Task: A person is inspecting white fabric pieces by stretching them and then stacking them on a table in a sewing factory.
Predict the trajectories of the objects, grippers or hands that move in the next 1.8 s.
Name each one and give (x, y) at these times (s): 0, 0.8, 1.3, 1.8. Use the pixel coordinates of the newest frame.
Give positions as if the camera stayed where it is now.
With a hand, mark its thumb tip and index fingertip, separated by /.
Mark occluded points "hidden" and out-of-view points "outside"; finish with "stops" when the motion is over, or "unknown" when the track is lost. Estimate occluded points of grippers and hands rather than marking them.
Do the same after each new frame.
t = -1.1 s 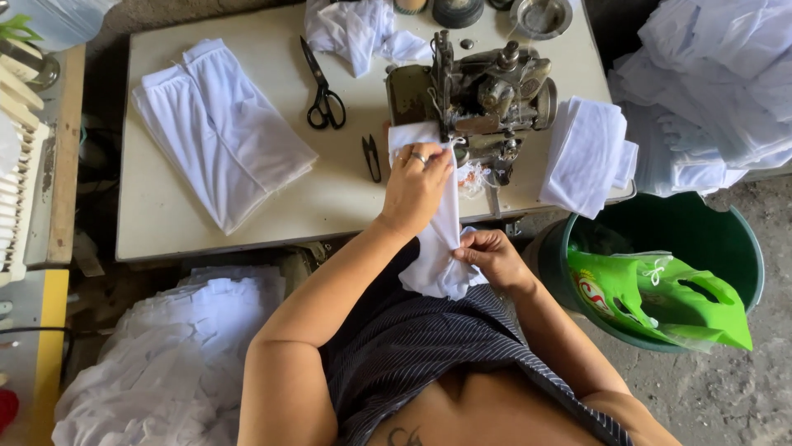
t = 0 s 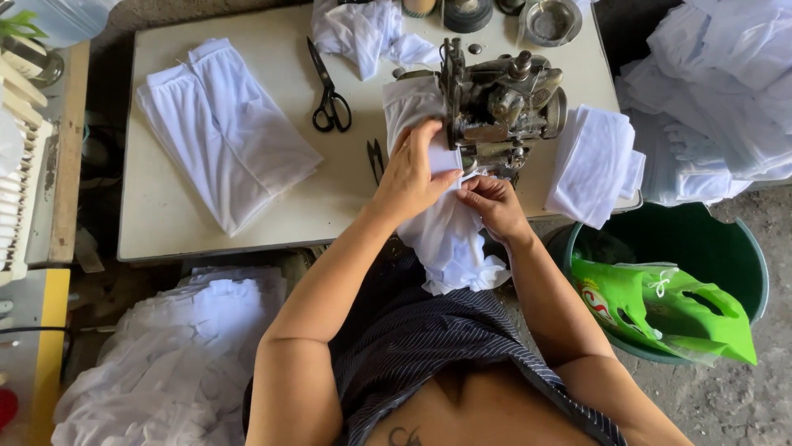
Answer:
white fabric garment: (439, 208) (446, 191) (438, 195) (446, 206)
left hand: (462, 169)/(440, 124) (447, 247)/(426, 225) (456, 262)/(439, 234) (397, 255)/(369, 222)
right hand: (453, 192)/(458, 193) (499, 242)/(498, 223) (469, 282)/(464, 274) (479, 259)/(490, 249)

